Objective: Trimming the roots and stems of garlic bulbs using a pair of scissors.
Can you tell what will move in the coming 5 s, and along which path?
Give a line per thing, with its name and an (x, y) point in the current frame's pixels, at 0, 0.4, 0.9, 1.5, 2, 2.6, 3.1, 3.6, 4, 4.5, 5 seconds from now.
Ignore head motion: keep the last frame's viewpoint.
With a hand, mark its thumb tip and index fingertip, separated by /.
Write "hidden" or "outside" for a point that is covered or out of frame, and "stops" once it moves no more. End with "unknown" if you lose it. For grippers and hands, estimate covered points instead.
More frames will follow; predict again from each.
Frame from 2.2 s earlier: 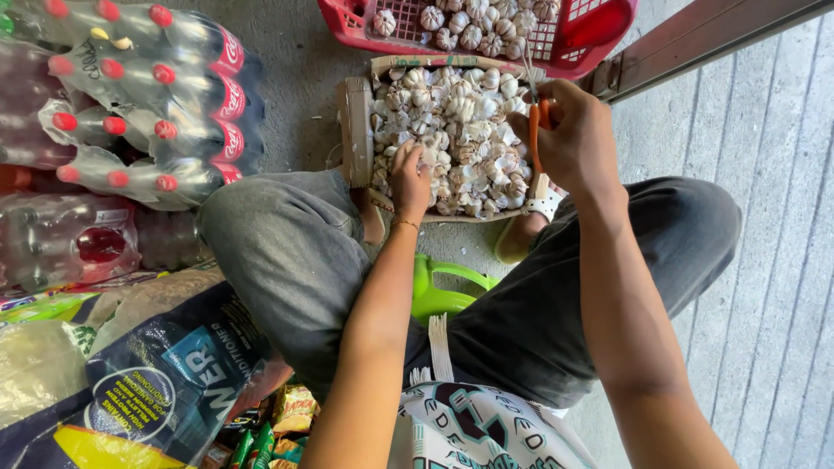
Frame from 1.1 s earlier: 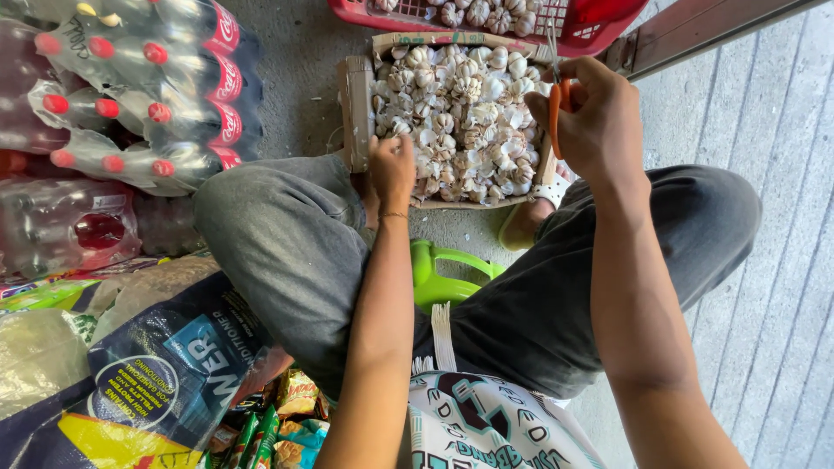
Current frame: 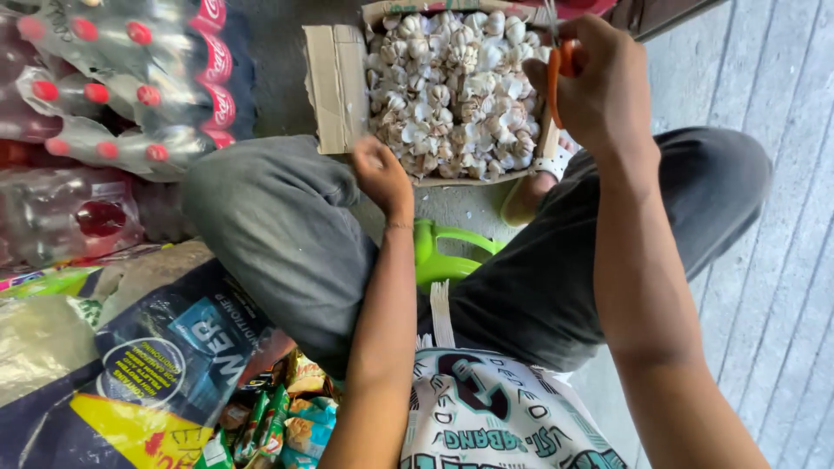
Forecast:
orange-handled scissors: (555, 57) (565, 65) (579, 67) (537, 83) (505, 98) (467, 100) (462, 107) (469, 112) (475, 104) (471, 102) (467, 108)
cardboard box of garlic: (446, 94) (446, 94) (462, 78) (446, 92) stops
garlic bulb: hidden hidden hidden hidden (445, 110) (427, 71) (428, 53) (414, 44) (430, 52) (432, 62) (430, 69)
left hand: (379, 146)/(367, 141) (398, 171)/(398, 170) (431, 164)/(408, 148) (458, 210)/(443, 191) (445, 115)/(453, 98) (423, 75)/(430, 40) (410, 60)/(421, 33) (403, 49)/(405, 32) (419, 59)/(421, 38) (414, 57)/(420, 54) (410, 56)/(405, 59)
right hand: (531, 67)/(556, 36) (533, 78)/(566, 47) (551, 73)/(576, 42) (524, 92)/(535, 66) (492, 108)/(502, 82) (466, 106)/(470, 86) (454, 113)/(458, 77) (454, 124)/(463, 81) (460, 108)/(474, 70) (463, 100)/(469, 67) (454, 111)/(463, 78)

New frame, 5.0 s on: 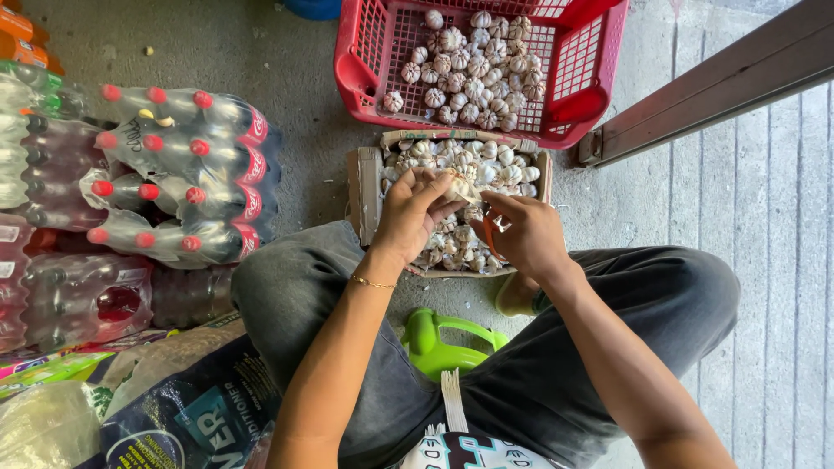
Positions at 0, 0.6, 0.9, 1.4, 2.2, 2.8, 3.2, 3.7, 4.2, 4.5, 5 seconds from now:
orange-handled scissors: (486, 219) (477, 221) (502, 215) (556, 178) (536, 179) (495, 209) (481, 214) (491, 216) (477, 218) (490, 215) (505, 206)
garlic bulb: hidden hidden (468, 168) (468, 168) (470, 171) (470, 176) (461, 181) (447, 182) (454, 180) (457, 177) (446, 169)
left hand: (441, 179)/(436, 180) (436, 176)/(438, 167) (444, 190)/(444, 183) (476, 188)/(471, 188) (469, 192)/(469, 167) (474, 199)/(468, 175) (469, 199)/(465, 169) (473, 197)/(445, 172) (463, 193)/(452, 171) (467, 193)/(460, 171) (458, 187)/(454, 160)
right hand: (475, 221)/(482, 196) (467, 230)/(476, 204) (494, 216)/(500, 200) (538, 187)/(556, 169) (531, 188)/(540, 170) (491, 212)/(494, 195) (480, 217)/(482, 192) (474, 221)/(485, 196) (473, 222)/(478, 205) (479, 218)/(479, 214) (490, 204)/(480, 208)

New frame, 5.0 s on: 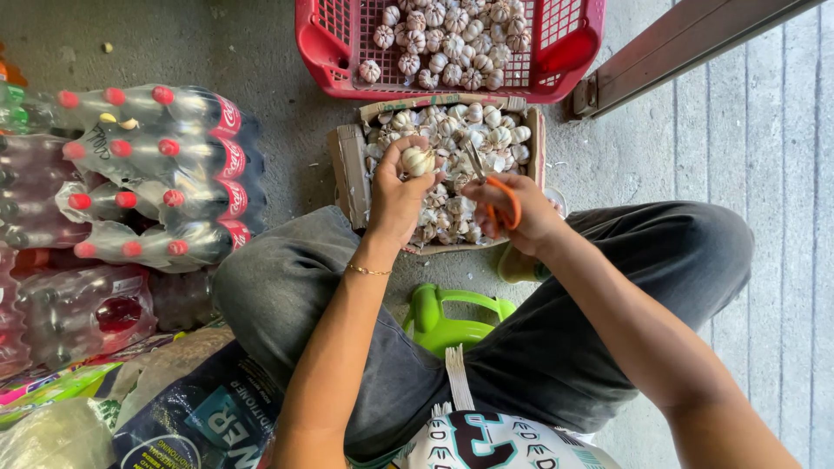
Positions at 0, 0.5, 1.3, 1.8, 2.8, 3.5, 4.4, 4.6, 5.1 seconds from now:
orange-handled scissors: (489, 189) (457, 207) (460, 212) (456, 214) (485, 187) (510, 176) (618, 111) (639, 109) (517, 148)
garlic bulb: (417, 160) (418, 181) (419, 182) (430, 182) (442, 164) hidden hidden hidden hidden
left hand: (436, 175)/(429, 146) (404, 153)/(413, 162) (407, 155)/(424, 168) (423, 166)/(426, 160) (430, 147)/(447, 145) (452, 177)/(462, 172) (484, 171)/(485, 160) (497, 146)/(501, 134) (463, 132)/(465, 122)
right hand: (473, 190)/(463, 194) (453, 213)/(457, 190) (440, 221)/(449, 218) (442, 221)/(450, 216) (462, 186)/(471, 178) (492, 168)/(494, 161) (620, 97)/(604, 89) (633, 102)/(616, 91) (505, 154)/(517, 129)

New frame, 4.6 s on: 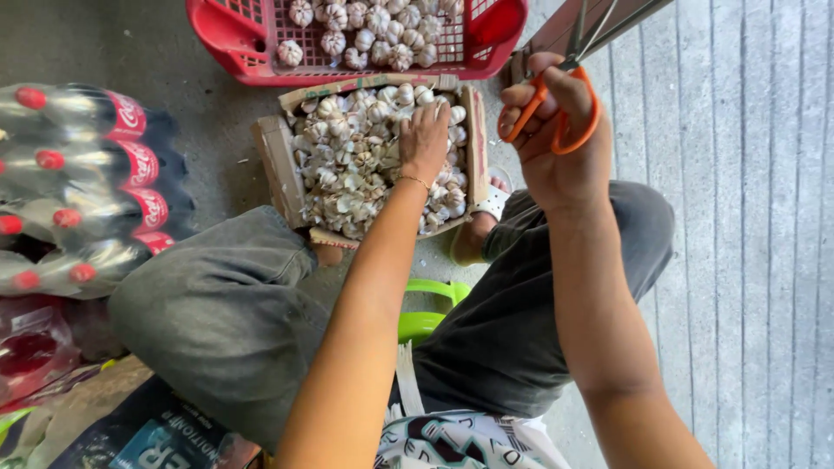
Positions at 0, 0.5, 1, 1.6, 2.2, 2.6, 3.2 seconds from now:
orange-handled scissors: (563, 81) (448, 130) (397, 173) (408, 172) (406, 172) (414, 174) (402, 176)
garlic bulb: hidden (390, 118) (357, 137) (355, 131) (342, 129) (317, 128) (358, 144)
left hand: (440, 123)/(443, 110) (399, 114)/(400, 102) (347, 134)/(363, 103) (360, 144)/(362, 106) (365, 149)/(345, 109) (351, 132)/(317, 117) (373, 142)/(348, 126)
right hand: (556, 74)/(539, 63) (436, 139)/(447, 110) (385, 185)/(397, 152) (389, 180)/(399, 149) (390, 185)/(388, 175) (391, 179)/(394, 165) (391, 182)/(394, 171)

